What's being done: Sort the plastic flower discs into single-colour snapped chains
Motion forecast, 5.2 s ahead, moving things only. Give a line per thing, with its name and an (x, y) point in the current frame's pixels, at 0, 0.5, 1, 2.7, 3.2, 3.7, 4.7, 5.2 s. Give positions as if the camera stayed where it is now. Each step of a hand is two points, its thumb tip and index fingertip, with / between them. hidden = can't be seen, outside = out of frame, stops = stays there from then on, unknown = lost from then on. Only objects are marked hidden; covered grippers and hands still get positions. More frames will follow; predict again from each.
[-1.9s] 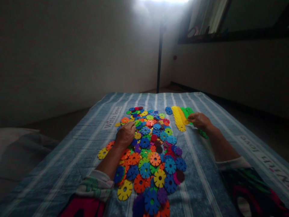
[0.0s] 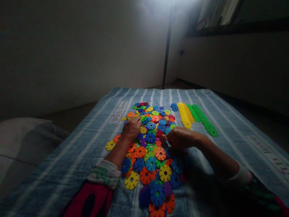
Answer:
green flower disc: (168, 141) (170, 133) (202, 117) hidden hidden hidden hidden hidden
right hand: (174, 145)/(172, 146) (172, 132)/(175, 134) (201, 115)/(199, 115) unknown

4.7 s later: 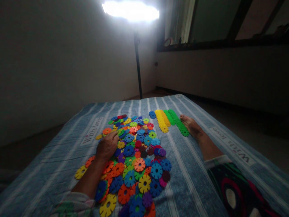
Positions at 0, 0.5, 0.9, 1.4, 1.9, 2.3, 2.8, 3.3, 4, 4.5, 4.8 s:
green flower disc: hidden hidden hidden hidden hidden (158, 141) (187, 134) (187, 135) stops
right hand: (181, 116)/(179, 118) (183, 116)/(182, 116) (153, 141)/(152, 139) (145, 165)/(147, 162) (145, 177)/(140, 175) (163, 137)/(163, 140) (188, 130)/(185, 131) (162, 138)/(160, 139) (129, 168)/(134, 167) (129, 162)/(136, 160) (136, 161)/(137, 155)

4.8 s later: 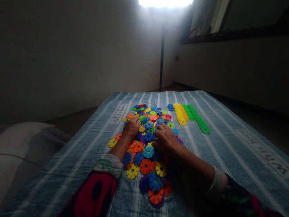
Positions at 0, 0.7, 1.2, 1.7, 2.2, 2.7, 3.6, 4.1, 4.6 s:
green flower disc: hidden hidden (162, 141) (162, 139) (191, 115) (192, 116) stops

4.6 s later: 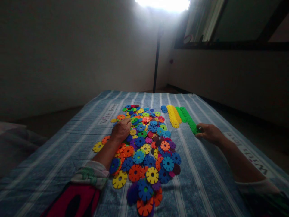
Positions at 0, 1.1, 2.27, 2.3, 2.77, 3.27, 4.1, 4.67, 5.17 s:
left hand: (129, 122)/(132, 123) (130, 123)/(133, 124) (130, 122)/(133, 122) (130, 122)/(133, 122) (130, 122)/(133, 122) (130, 123)/(133, 124) (128, 123)/(132, 122) (127, 122)/(130, 125) (118, 124)/(121, 127)
right hand: (197, 135)/(196, 130) (163, 138)/(162, 139) unknown

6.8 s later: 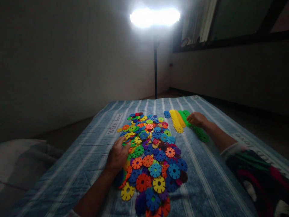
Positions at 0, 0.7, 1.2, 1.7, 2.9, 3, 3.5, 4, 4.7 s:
yellow flower disc: hidden (136, 145) (136, 145) (136, 145) (138, 146) (138, 146) (140, 146) (159, 133) (180, 131)
left hand: (128, 143)/(127, 138) (132, 142)/(133, 137) (129, 144)/(132, 139) (131, 145)/(135, 141) (137, 148)/(141, 145) (137, 147)/(141, 145) (139, 145)/(143, 144) (135, 143)/(137, 141) (134, 143)/(137, 142)
right hand: (191, 122)/(189, 124) (156, 148)/(157, 151) (141, 155)/(146, 153) (139, 159)/(145, 156) (142, 149)/(142, 149) (142, 149)/(142, 149) (145, 146)/(144, 148) (163, 130)/(161, 135) (183, 129)/(179, 129)

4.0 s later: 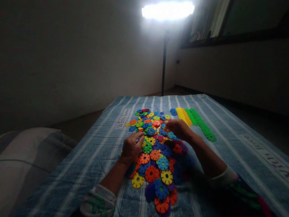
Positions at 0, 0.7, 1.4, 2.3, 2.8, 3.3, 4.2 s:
yellow flower disc: (167, 129) (187, 128) (188, 130) stops
left hand: (143, 137)/(145, 135) (142, 137)/(144, 136) (142, 137)/(144, 137) (142, 137)/(144, 136) (142, 138)/(144, 137) (140, 137)/(142, 135) (135, 134)/(137, 133)
right hand: (170, 127)/(168, 131) (189, 126)/(185, 126) (188, 130)/(188, 125) (194, 130)/(189, 126) unknown

